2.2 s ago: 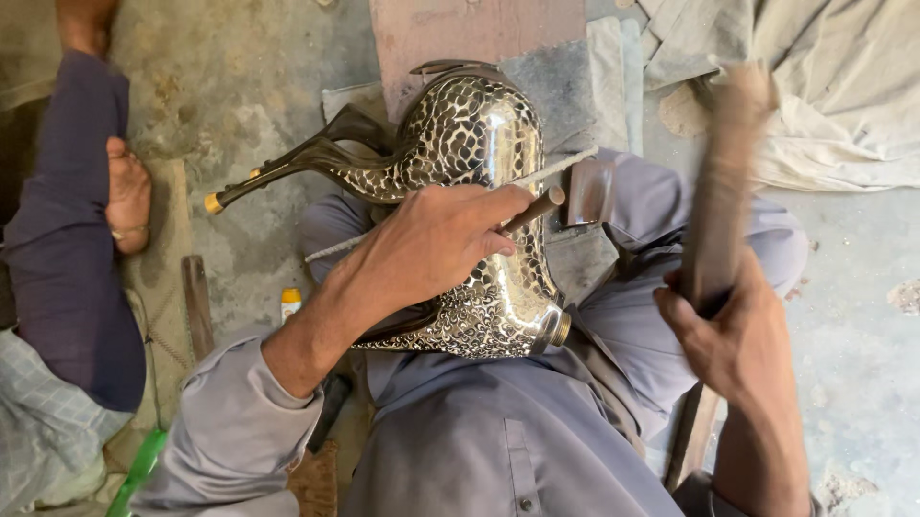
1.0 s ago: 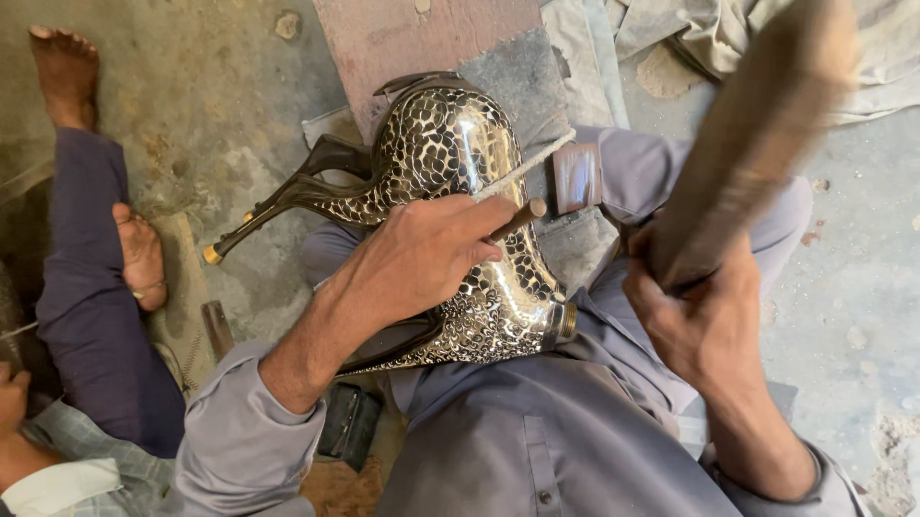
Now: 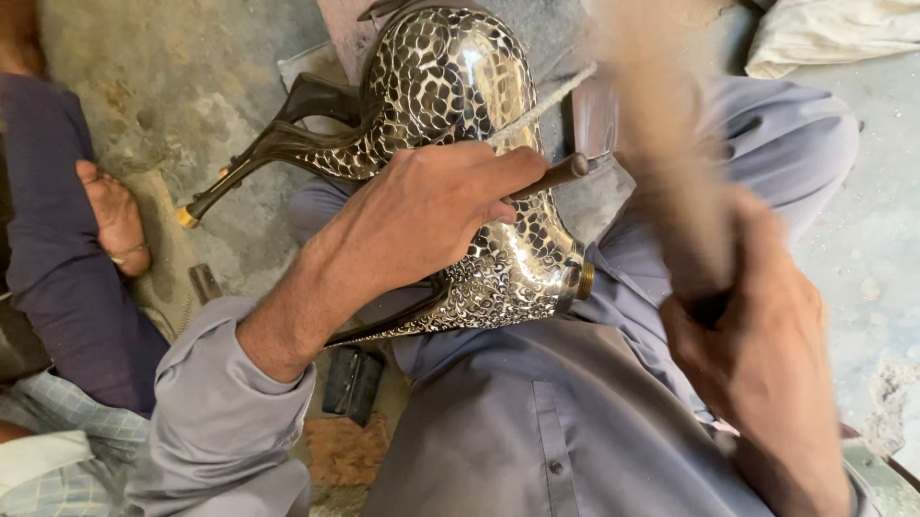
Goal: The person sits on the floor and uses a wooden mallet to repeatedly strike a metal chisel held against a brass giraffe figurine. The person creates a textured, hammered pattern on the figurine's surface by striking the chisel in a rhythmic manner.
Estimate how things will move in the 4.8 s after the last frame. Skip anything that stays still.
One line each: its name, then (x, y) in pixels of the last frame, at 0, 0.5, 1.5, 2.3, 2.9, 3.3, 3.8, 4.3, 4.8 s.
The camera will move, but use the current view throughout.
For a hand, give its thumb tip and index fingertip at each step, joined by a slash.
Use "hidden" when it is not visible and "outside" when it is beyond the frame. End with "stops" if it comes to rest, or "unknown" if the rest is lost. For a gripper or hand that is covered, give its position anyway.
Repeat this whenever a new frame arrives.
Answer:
wooden mallet stick: (673, 180) (723, 198) (602, 108) (671, 114) (591, 119) (596, 128) (694, 163) (678, 145) (749, 175)
metal chisel: (549, 178) (559, 186) (469, 175) (487, 177) (497, 187) (500, 187) (501, 190) (413, 200) (394, 219)
left hand: (521, 218)/(538, 171) (511, 198)/(531, 176) (481, 217)/(454, 185) (495, 218)/(478, 179) (503, 228)/(487, 188) (505, 227)/(488, 188) (498, 231)/(494, 184) (447, 225)/(428, 198) (428, 240)/(407, 213)
right hand: (670, 281)/(720, 178) (663, 294)/(704, 232) (666, 146)/(647, 92) (641, 159)/(645, 72) (667, 182)/(668, 101) (650, 209)/(631, 132) (684, 198)/(688, 154) (625, 170)/(683, 146) (699, 216)/(742, 205)

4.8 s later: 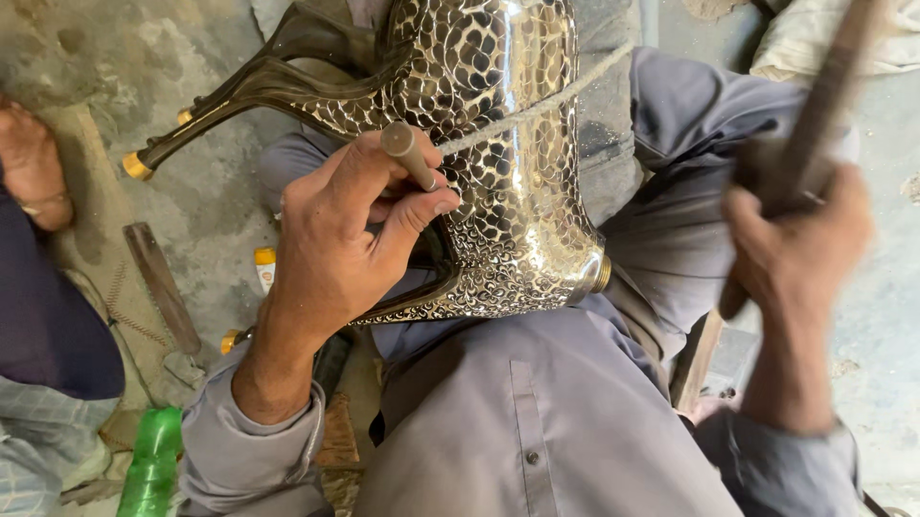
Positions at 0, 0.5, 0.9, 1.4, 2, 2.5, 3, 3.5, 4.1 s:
wooden mallet stick: (805, 144) (744, 317) (880, 253) (786, 128) (720, 81) (651, 34) (654, 92) (711, 37) (656, 112)
metal chisel: (411, 161) (414, 136) (487, 128) (560, 136) (420, 157) (431, 169) (437, 187) (439, 185) (445, 197)
left hand: (454, 193)/(430, 153) (465, 180)/(437, 144) (516, 200)/(482, 142) (533, 181)/(536, 134) (459, 205)/(423, 151) (463, 204)/(432, 160) (464, 208)/(436, 181) (463, 212)/(439, 191) (466, 219)/(440, 173)
right hand: (741, 188)/(788, 178) (709, 306)/(735, 325) (834, 262)/(860, 259) (821, 203)/(829, 178) (787, 141)/(784, 28) (784, 37)/outside (821, 76)/outside (848, 123)/(737, 20) (833, 153)/(740, 56)

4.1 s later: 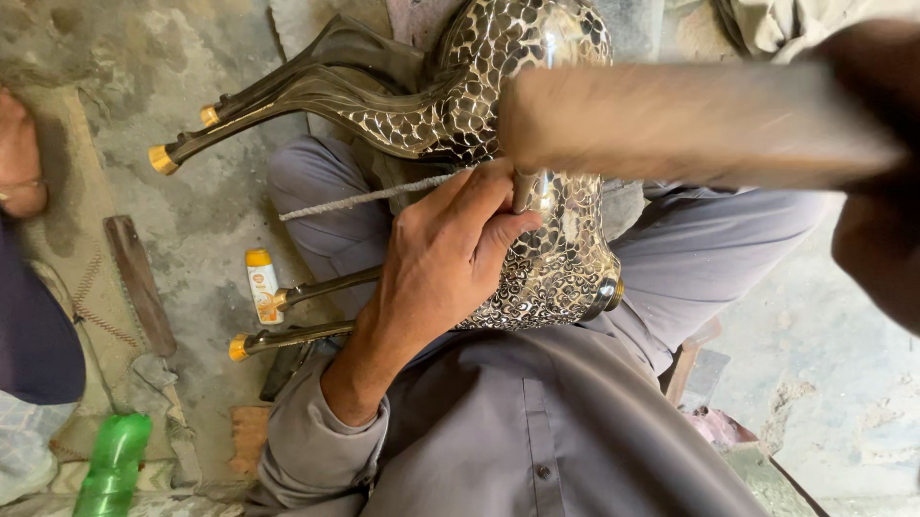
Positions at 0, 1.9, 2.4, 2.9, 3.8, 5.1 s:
wooden mallet stick: (733, 126) hidden (601, 104) (633, 144) (626, 151) (646, 149)
metal chisel: (520, 192) (458, 197) (460, 210) (469, 218) hidden (479, 214)
left hand: (538, 214)/(520, 168) (491, 224)/(465, 203) (492, 224)/(474, 222) (493, 226)/(468, 221) (496, 232)/(472, 214) (490, 230)/(474, 194)

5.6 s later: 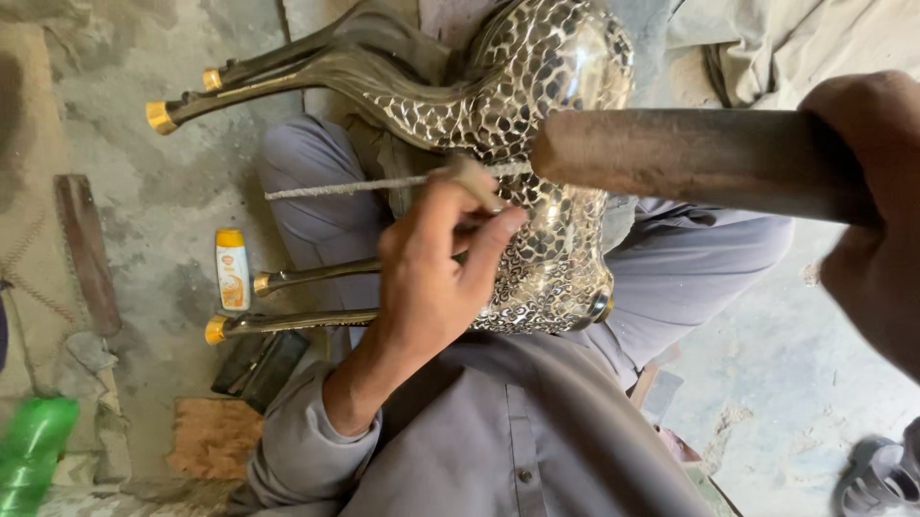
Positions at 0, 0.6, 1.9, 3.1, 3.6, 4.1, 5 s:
wooden mallet stick: (733, 161) (874, 146) outside outside outside outside (841, 63)
metal chisel: (477, 190) (577, 174) (589, 178) (590, 180) (587, 177) (610, 173) (603, 164)
left hand: (514, 208)/(489, 196) (616, 207)/(593, 147) (629, 189)/(596, 184) (628, 184)/(599, 178) (640, 188)/(604, 181) (650, 187)/(624, 184) (633, 187)/(617, 158)
right hand: (847, 173)/(808, 115) (896, 187)/outside outside outside outside (896, 119)/outside (906, 79)/outside

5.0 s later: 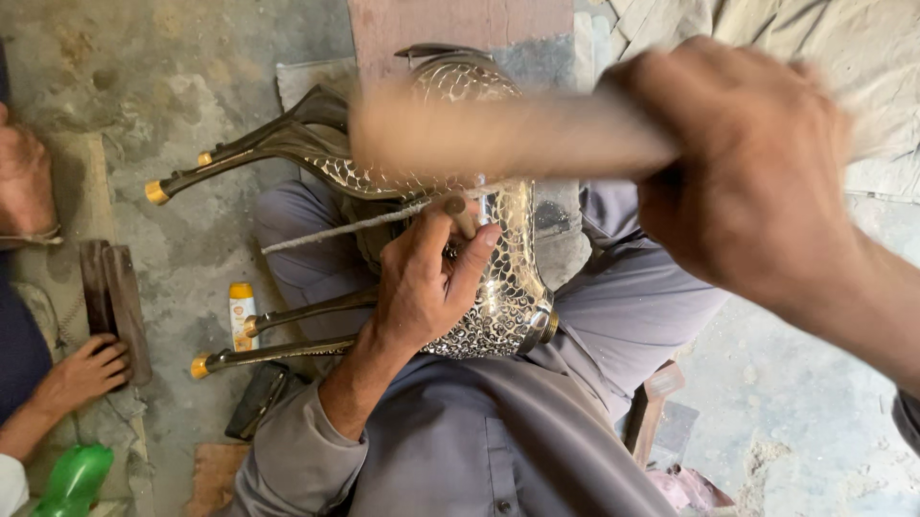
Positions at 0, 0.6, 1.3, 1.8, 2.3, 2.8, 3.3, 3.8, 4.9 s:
wooden mallet stick: (589, 135) (614, 170) (627, 131) (652, 115) (583, 155) (618, 136) (633, 189) (626, 197) (626, 193)
metal chisel: (461, 218) (481, 232) (493, 221) (490, 221) (491, 220) (491, 218) (501, 234) (512, 234) (508, 230)
left hand: (491, 234)/(470, 213) (507, 237)/(489, 217) (511, 241)/(496, 223) (506, 244)/(494, 228) (504, 244)/(493, 223) (503, 247)/(497, 218) (520, 257)/(507, 224) (520, 264)/(510, 238) (512, 265)/(503, 236)
right hand: (642, 141)/(629, 95) (676, 184)/(634, 127) (647, 180)/(631, 143) (638, 168)/(627, 120) (621, 179)/(619, 121) (643, 199)/(622, 147) (658, 208)/(659, 160) (662, 217)/(657, 178) (649, 231)/(663, 192)

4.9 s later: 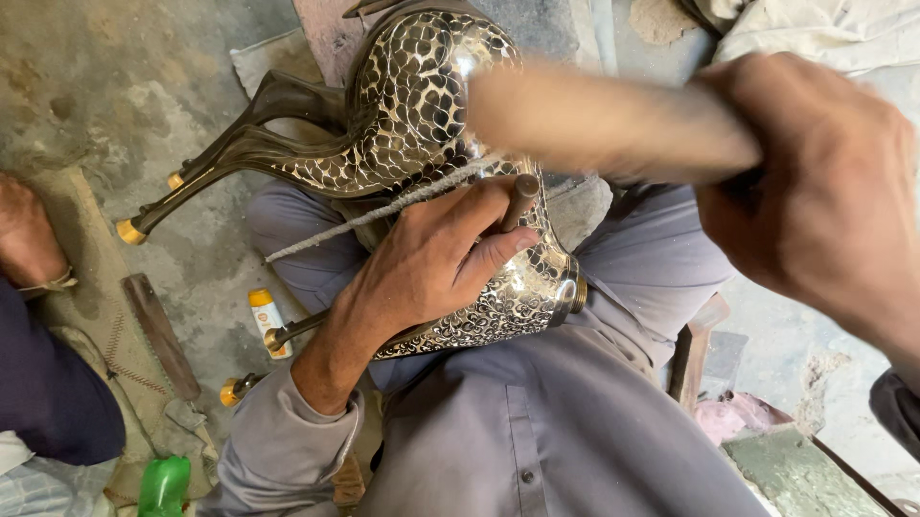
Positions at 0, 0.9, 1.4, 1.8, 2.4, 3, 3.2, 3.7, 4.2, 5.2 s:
wooden mallet stick: (661, 129) (669, 105) (661, 142) (728, 232) (717, 303) (738, 311) (749, 300) (834, 281) (782, 278) (736, 309)
metal chisel: (519, 203) (521, 205) (524, 221) (502, 235) (353, 381) (523, 286) (549, 286) (553, 270) (556, 274) (555, 306)
left hand: (530, 243)/(514, 210) (529, 245)/(520, 203) (526, 250)/(520, 213) (513, 273)/(505, 241) (400, 401)/(377, 365) (523, 326)/(528, 274) (535, 322)/(550, 272) (535, 310)/(541, 267) (536, 310)/(546, 269) (528, 322)/(569, 284)
right hand: (697, 173)/(712, 119) (678, 166)/(688, 114) (702, 197)/(704, 150) (711, 289)/(733, 257) (677, 319)/(705, 293) (692, 356)/(732, 294) (724, 361)/(790, 271) (776, 358)/(822, 264) (764, 362)/(814, 295) (753, 375)/(801, 317)

